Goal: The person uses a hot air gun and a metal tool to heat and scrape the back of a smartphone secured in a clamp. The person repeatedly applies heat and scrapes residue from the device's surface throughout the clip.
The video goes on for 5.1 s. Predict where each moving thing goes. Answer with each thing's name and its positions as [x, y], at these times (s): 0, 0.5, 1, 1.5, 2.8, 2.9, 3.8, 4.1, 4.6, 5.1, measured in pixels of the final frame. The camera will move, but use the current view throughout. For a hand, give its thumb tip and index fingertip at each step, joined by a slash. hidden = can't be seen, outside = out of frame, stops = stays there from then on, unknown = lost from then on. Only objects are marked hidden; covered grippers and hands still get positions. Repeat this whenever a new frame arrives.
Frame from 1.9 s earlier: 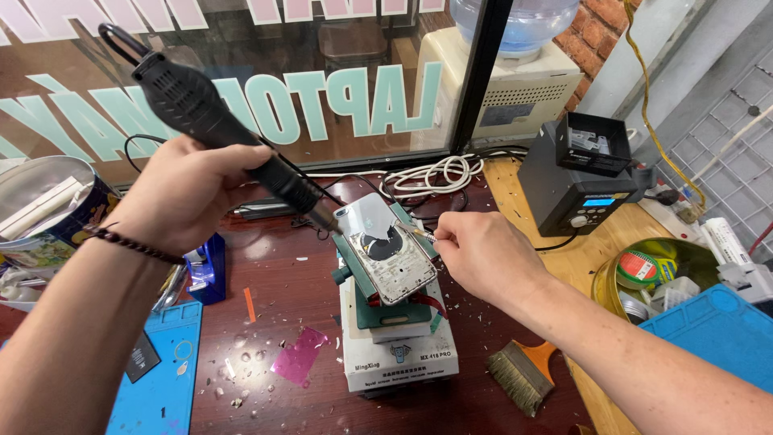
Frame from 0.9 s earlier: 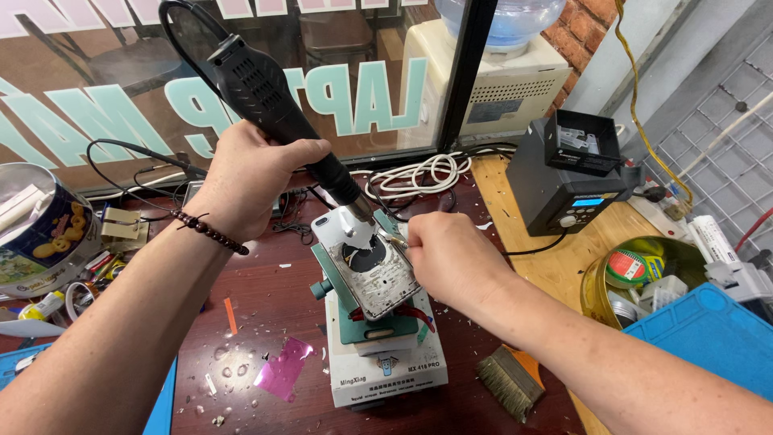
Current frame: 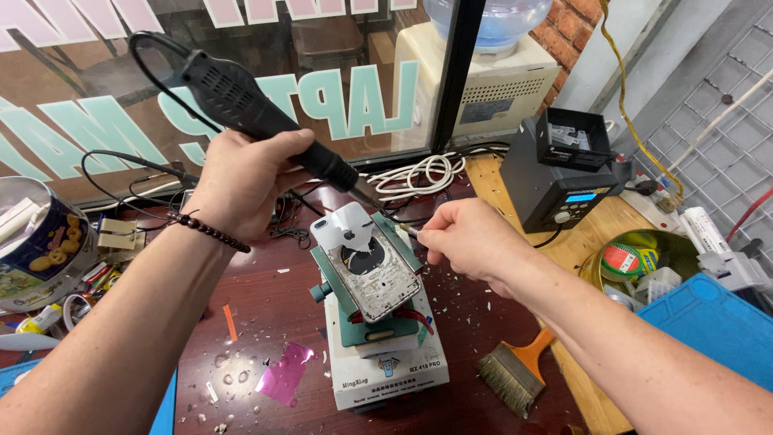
black hot air gun: [268, 123] [242, 128] [267, 130] [271, 132] [268, 129] [267, 130] [266, 128] [269, 128] [256, 127] [264, 135]
metal scraper knife: [411, 232] [391, 233] [394, 228] [390, 226] [390, 238] [388, 242] [391, 231] [394, 223] [394, 232] [392, 225]
left hand: [304, 132]/[298, 131] [284, 142]/[270, 137] [305, 150]/[295, 148] [308, 152]/[301, 152] [308, 148]/[300, 145] [310, 149]/[304, 150] [307, 148]/[298, 146] [309, 149]/[297, 145] [295, 147]/[288, 144] [301, 153]/[291, 153]
right hand: [424, 238]/[427, 247] [414, 237]/[417, 241] [414, 230]/[414, 232] [412, 225]/[415, 229] [402, 248]/[404, 250] [406, 246]/[402, 248] [411, 234]/[406, 232] [416, 225]/[415, 223] [418, 235]/[417, 233] [414, 226]/[413, 224]

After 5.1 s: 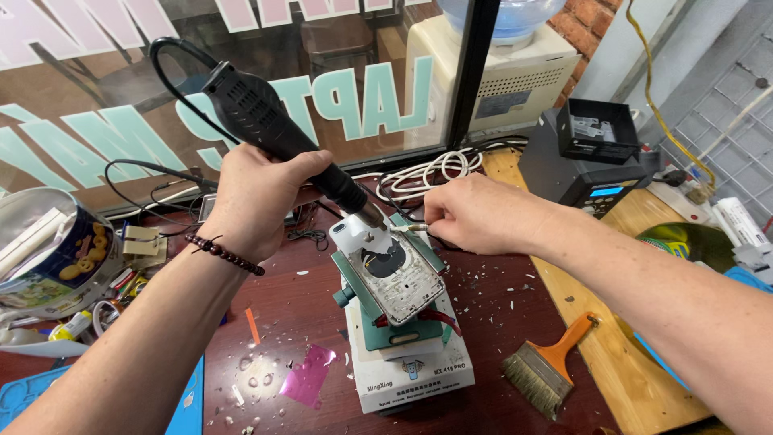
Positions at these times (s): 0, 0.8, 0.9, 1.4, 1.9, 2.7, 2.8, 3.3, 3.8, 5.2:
black hot air gun: [285, 140] [283, 138] [284, 137] [288, 136] [292, 136] [252, 133] [258, 135] [282, 135] [290, 132] [287, 138]
left hand: [323, 157]/[312, 158] [322, 151]/[309, 146] [324, 152]/[314, 149] [327, 154]/[317, 156] [331, 152]/[324, 155] [294, 142]/[283, 135] [299, 147]/[285, 144] [322, 149]/[312, 147] stops
right hand: [438, 227]/[437, 225] [438, 238]/[434, 233] [436, 235]/[434, 231] [434, 227]/[427, 227] [435, 216]/[430, 216] [441, 247]/[435, 239] [440, 245]/[431, 238] [427, 249]/[413, 245] [426, 246]/[414, 246] [435, 240]/[426, 243]

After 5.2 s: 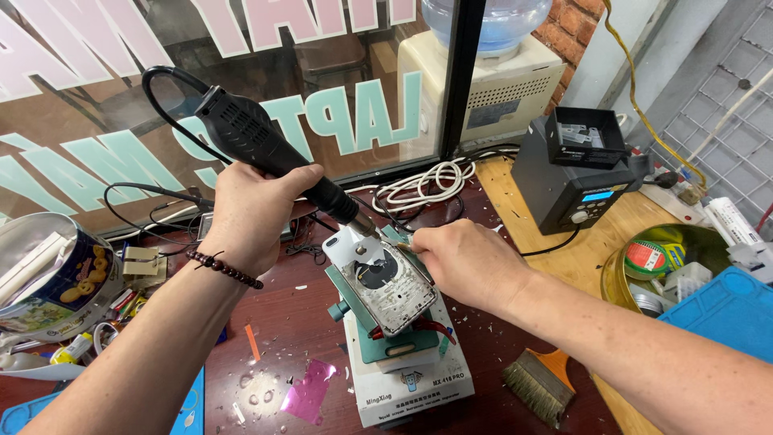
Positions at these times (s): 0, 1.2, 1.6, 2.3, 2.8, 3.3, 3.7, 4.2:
black hot air gun: [278, 158] [269, 166] [277, 164] [260, 157] [265, 160] [269, 157] stops
left hand: [317, 168]/[305, 167] [308, 177]/[299, 178] [316, 176]/[308, 180] [297, 166]/[289, 162] [301, 170]/[292, 168] [306, 166]/[297, 166] stops
right hand: [426, 252]/[418, 255] [429, 242]/[425, 240] [434, 248]/[428, 247] [425, 251]/[425, 246] [420, 243]/[415, 245] [419, 236]/[416, 236] [423, 233]/[419, 232] [416, 240]/[415, 237]

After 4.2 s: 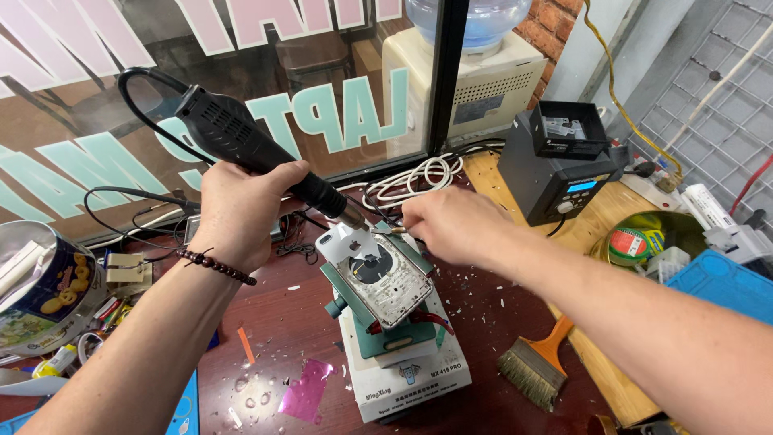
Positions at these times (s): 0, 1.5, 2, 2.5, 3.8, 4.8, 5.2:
black hot air gun: [265, 155] [256, 159] [255, 157] [182, 219] [166, 299] [208, 211] [200, 222]
metal scraper knife: [396, 230] [389, 239] [395, 236] [453, 218] [402, 194] [439, 263] [454, 283]
left hand: [301, 164]/[293, 163] [295, 166]/[285, 168] [293, 166]/[285, 167] [223, 224]/[215, 221] [192, 312]/[188, 308] [237, 231]/[232, 229] [231, 244]/[227, 242]
right hand: [410, 234]/[409, 231] [414, 246]/[403, 246] [411, 244]/[407, 244] [444, 234]/[458, 241] [399, 215]/[403, 207] [427, 269]/[444, 288] [439, 296]/[439, 303]

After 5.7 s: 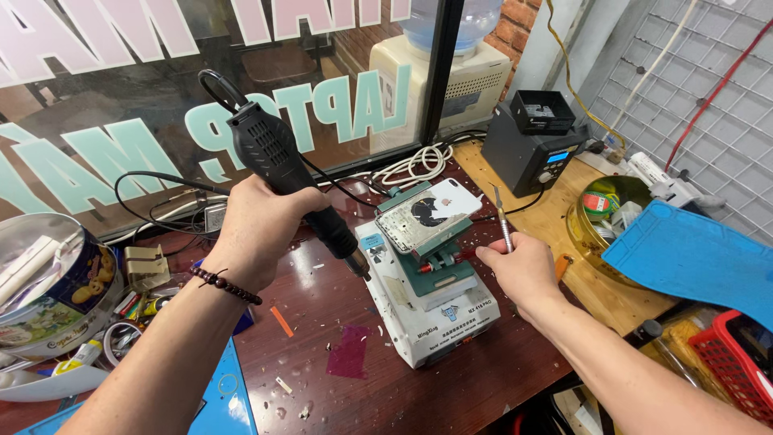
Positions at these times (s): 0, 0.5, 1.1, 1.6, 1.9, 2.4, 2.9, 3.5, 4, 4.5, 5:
black hot air gun: [295, 184] [334, 159] [393, 130] [399, 126] [394, 121] [391, 124] [401, 121] [404, 108] [401, 120] [403, 127] [407, 121]
metal scraper knife: [504, 226] [500, 234] [483, 223] [479, 222] [477, 223] [467, 229] [473, 230] [484, 223] [475, 223] stops
left hand: [321, 201]/[312, 199] [366, 166]/[355, 168] [424, 135]/[411, 140] [423, 136]/[413, 140] [421, 133]/[411, 137] [418, 136]/[408, 141] [426, 132]/[416, 135] [430, 119]/[424, 126] [426, 132]/[420, 139] stops
right hand: [479, 250]/[489, 255] [508, 247]/[501, 243] [499, 237]/[487, 231] [493, 234]/[482, 229] [489, 237]/[480, 230] [476, 242]/[470, 237] [480, 244]/[473, 237] [496, 236]/[485, 234] [483, 237]/[476, 235] [490, 237]/[483, 237] [489, 237]/[484, 237]

